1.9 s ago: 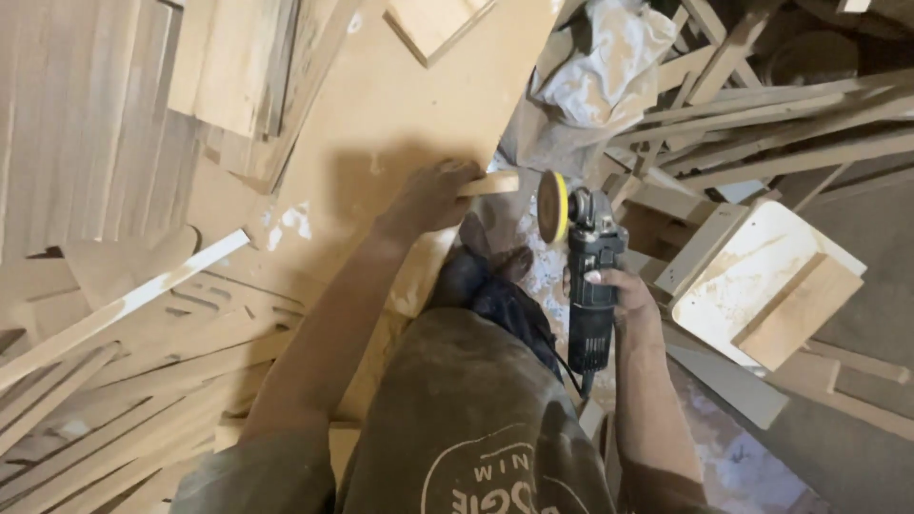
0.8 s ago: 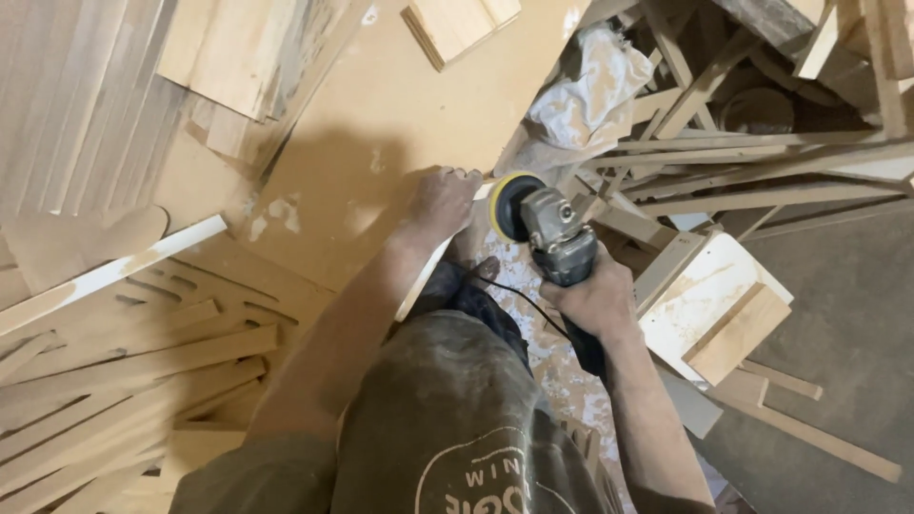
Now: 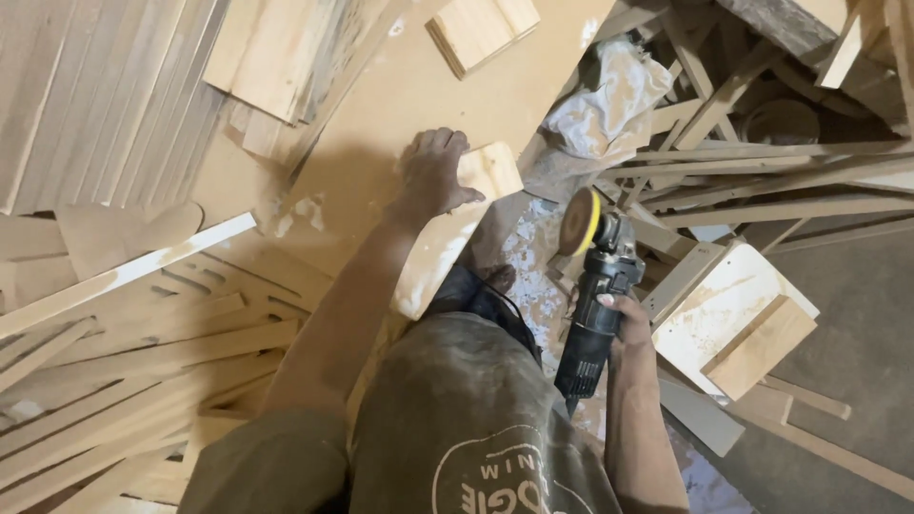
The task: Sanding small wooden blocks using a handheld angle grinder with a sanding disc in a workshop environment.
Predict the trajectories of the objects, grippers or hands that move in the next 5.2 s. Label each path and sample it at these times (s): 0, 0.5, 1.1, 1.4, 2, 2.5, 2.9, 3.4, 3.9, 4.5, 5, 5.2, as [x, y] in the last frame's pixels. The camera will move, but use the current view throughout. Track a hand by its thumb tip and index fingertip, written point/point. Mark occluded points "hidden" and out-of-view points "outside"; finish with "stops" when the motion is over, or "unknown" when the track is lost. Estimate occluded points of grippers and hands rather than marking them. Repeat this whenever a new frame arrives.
angle grinder with yellow sanding disc: [598, 300] [595, 288] [602, 297] [610, 313] [598, 303] [594, 303] [571, 287] [563, 272] [561, 271] [585, 288] [571, 268] [556, 266]
small wooden block: [483, 174] [473, 173] [324, 208] stops
small wooden block: [486, 29] [486, 29] [486, 29] [497, 10] [503, 138] [492, 180] [501, 181] [497, 180] [497, 181] [502, 178] [513, 175] [528, 157]
left hand: [476, 196]/[465, 151] [464, 214]/[442, 154] [433, 161]/[404, 115] [500, 64]/outside [484, 145]/[493, 118] [489, 198]/[503, 167] [492, 151]/[480, 158] [489, 155]/[482, 158] [488, 156]/[481, 160] [520, 188]/[490, 162] [518, 161]/[501, 157] [533, 139]/[518, 133]
right hand: [600, 299]/[593, 277] [592, 297]/[587, 276] [597, 304]/[601, 285] [607, 320]/[600, 297] [591, 312]/[592, 290] [588, 308]/[590, 285] [571, 286]/[559, 275] [554, 275]/[542, 257] [552, 275]/[540, 258] [578, 289]/[572, 275] [568, 266]/[563, 256] [556, 257]/[547, 249]

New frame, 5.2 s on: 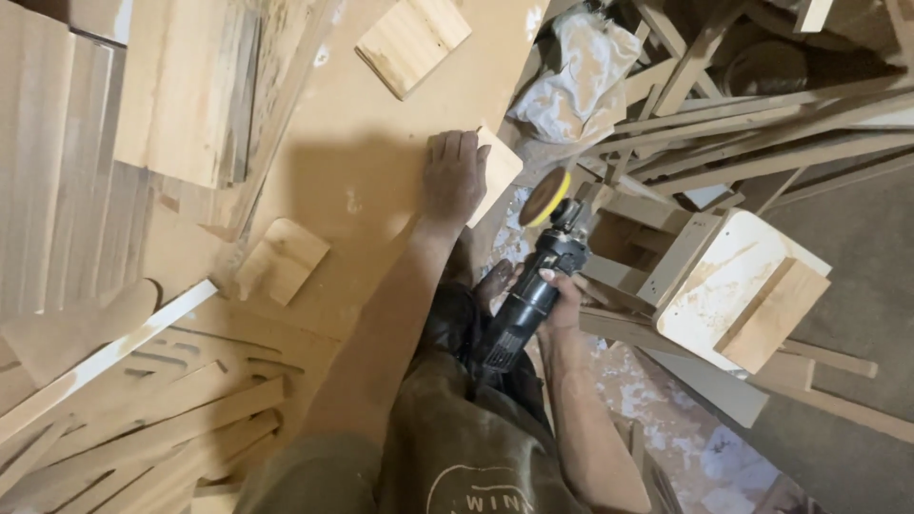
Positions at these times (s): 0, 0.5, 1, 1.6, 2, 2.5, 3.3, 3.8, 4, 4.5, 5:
angle grinder with yellow sanding disc: [540, 276] [529, 267] [596, 215] [534, 266] [559, 252] [601, 257] [576, 300] [571, 281] [568, 264] [573, 281] [584, 305]
small wooden block: [487, 170] [485, 170] [484, 173] [489, 172] [487, 171] [491, 175] [467, 198] [474, 199] [468, 201] [472, 199] [442, 189]
left hand: [491, 147]/[475, 142] [490, 149]/[476, 144] [492, 153]/[481, 146] [481, 146]/[473, 146] [481, 149]/[472, 146] [496, 155]/[478, 148] [455, 212]/[459, 189] [455, 210]/[460, 191] [451, 212]/[460, 196] [453, 216]/[459, 194] [446, 223]/[419, 168]
right hand: [538, 267]/[528, 258] [530, 262]/[517, 253] [590, 233]/[583, 207] [533, 253]/[527, 255] [552, 246]/[549, 244] [601, 265]/[584, 237] [571, 306]/[554, 280] [551, 290]/[554, 275] [552, 302]/[575, 282] [550, 284]/[558, 273] [579, 303]/[574, 286]

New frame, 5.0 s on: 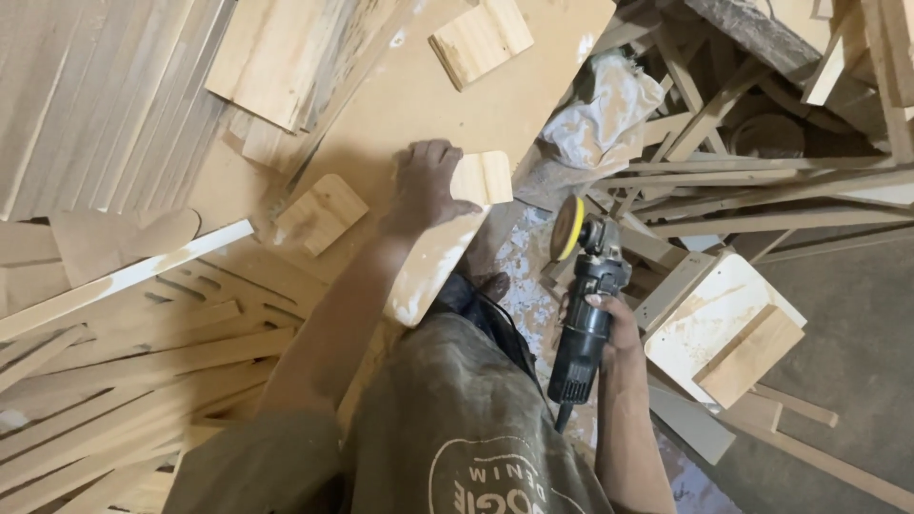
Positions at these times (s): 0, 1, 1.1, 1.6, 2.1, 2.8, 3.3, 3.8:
angle grinder with yellow sanding disc: [588, 303] [585, 307] [589, 308] [599, 318] [595, 322] [574, 299] [571, 267] [570, 262]
small wooden block: [476, 178] [312, 215] stops
small wooden block: [481, 40] [481, 40] [481, 40] [467, 129] [510, 190] [502, 186] stops
left hand: [473, 210]/[458, 156] [438, 154]/[407, 102] [480, 116]/[453, 52] [481, 125]/[499, 89] [508, 211]/[519, 208] [492, 162]/[478, 135] [499, 158]/[497, 130] [499, 158]/[496, 128]
right hand: [585, 300]/[582, 286] [586, 300]/[580, 294] [588, 308]/[586, 294] [595, 318]/[593, 304] [588, 323]/[587, 303] [573, 301]/[561, 283] [562, 271]/[555, 252] [560, 269]/[551, 249]

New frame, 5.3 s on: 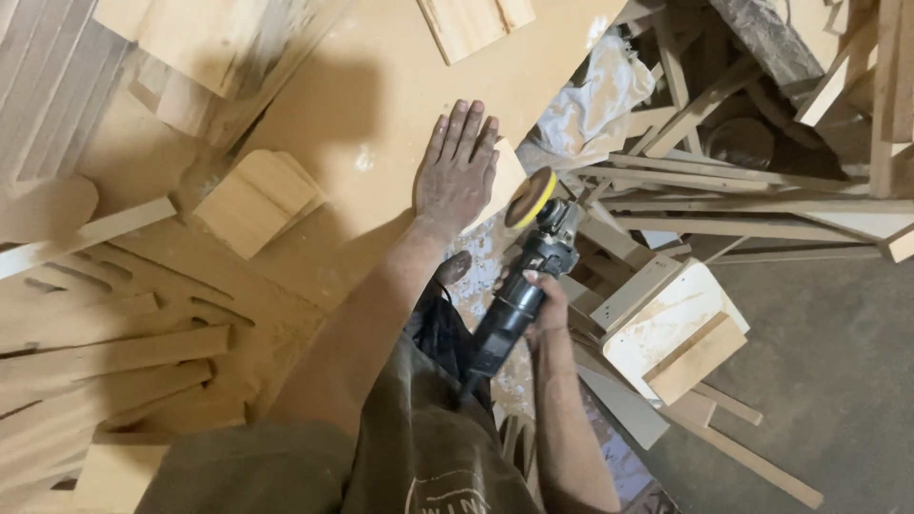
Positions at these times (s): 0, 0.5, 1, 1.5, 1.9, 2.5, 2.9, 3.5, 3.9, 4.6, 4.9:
angle grinder with yellow sanding disc: [526, 277] [593, 257] [519, 283] [590, 264] [573, 295] [566, 318] [568, 314] [556, 313] [560, 317] [556, 311] [560, 300]
small wooden block: [493, 180] [491, 184] [498, 186] [495, 187] [501, 188] [485, 171] [477, 198] [486, 192] [479, 195] [469, 198] [471, 197]
left hand: [499, 156]/[496, 120] [501, 160]/[498, 125] [494, 155]/[499, 133] [490, 155]/[496, 126] [505, 172]/[500, 128] [470, 189]/[477, 167] [456, 213]/[473, 176] [484, 164]/[468, 129] [463, 212]/[471, 167] [452, 210]/[453, 192] [456, 207]/[457, 191]
right hand: [523, 265]/[513, 257] [583, 272]/[577, 237] [520, 276]/[506, 272] [581, 267]/[565, 241] [579, 303]/[562, 269] [560, 328]/[554, 288] [558, 323]/[554, 288] [550, 316]/[544, 285] [559, 320]/[551, 299] [546, 314]/[542, 298] [532, 308]/[532, 291]

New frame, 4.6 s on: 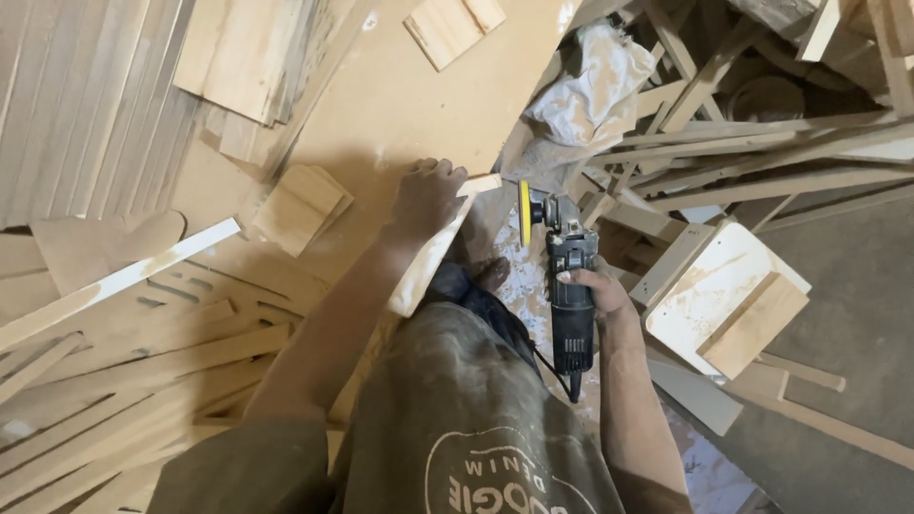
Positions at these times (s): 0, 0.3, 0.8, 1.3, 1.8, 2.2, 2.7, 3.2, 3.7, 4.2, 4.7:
angle grinder with yellow sanding disc: [568, 276] [566, 260] [554, 247] [571, 271] [606, 289] [597, 292] [592, 288] [601, 300] [604, 306] [584, 297] [554, 257]
small wooden block: [474, 186] [477, 185] [474, 186] [475, 181] [500, 172] [463, 183] [308, 206] [294, 207] stops
small wooden block: [454, 24] [454, 24] [454, 24] [454, 24] [454, 24] [454, 24] [454, 24] [454, 24] [466, 52] [472, 159] [488, 160]
left hand: [461, 199]/[460, 183] [466, 198]/[464, 182] [464, 197]/[464, 180] [466, 195]/[462, 175] [506, 192]/[489, 181] [478, 199]/[455, 181] [313, 199]/[276, 189] [445, 94]/[415, 42] [440, 76]/[449, 25] [474, 201]/[481, 187] [491, 144]/[476, 129]
right hand: [559, 278]/[555, 266] [539, 269]/[540, 257] [531, 282]/[564, 258] [571, 273]/[564, 249] [608, 294]/[591, 269] [604, 287]/[592, 269] [597, 288]/[579, 255] [603, 296]/[590, 273] [604, 302]/[590, 286] [583, 294]/[575, 276] [550, 251]/[542, 251]

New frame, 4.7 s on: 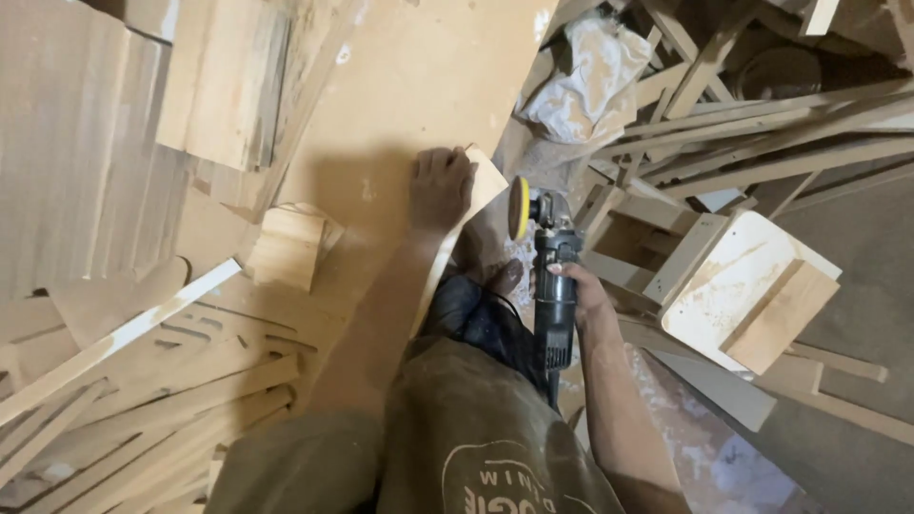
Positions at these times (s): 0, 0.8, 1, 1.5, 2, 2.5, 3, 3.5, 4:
angle grinder with yellow sanding disc: [553, 274] [547, 269] [547, 274] [565, 276] [526, 263] [588, 225] [588, 255] [543, 257] [607, 231]
small wooden block: [476, 183] [474, 183] [475, 183] [479, 189] [488, 178] stops
left hand: [478, 166]/[462, 152] [472, 162]/[463, 150] [474, 161]/[462, 148] [477, 169]/[462, 154] [491, 157]/[477, 140] [495, 159]/[482, 140] [493, 157]/[485, 143] [491, 155]/[479, 151] [490, 161]/[482, 154]
right hand: [547, 269]/[541, 268] [539, 275]/[532, 257] [542, 273]/[535, 267] [562, 272]/[552, 262] [526, 251]/[517, 247] [576, 240]/[574, 218] [578, 246]/[579, 238] [540, 261]/[534, 255] [602, 244]/[580, 212]

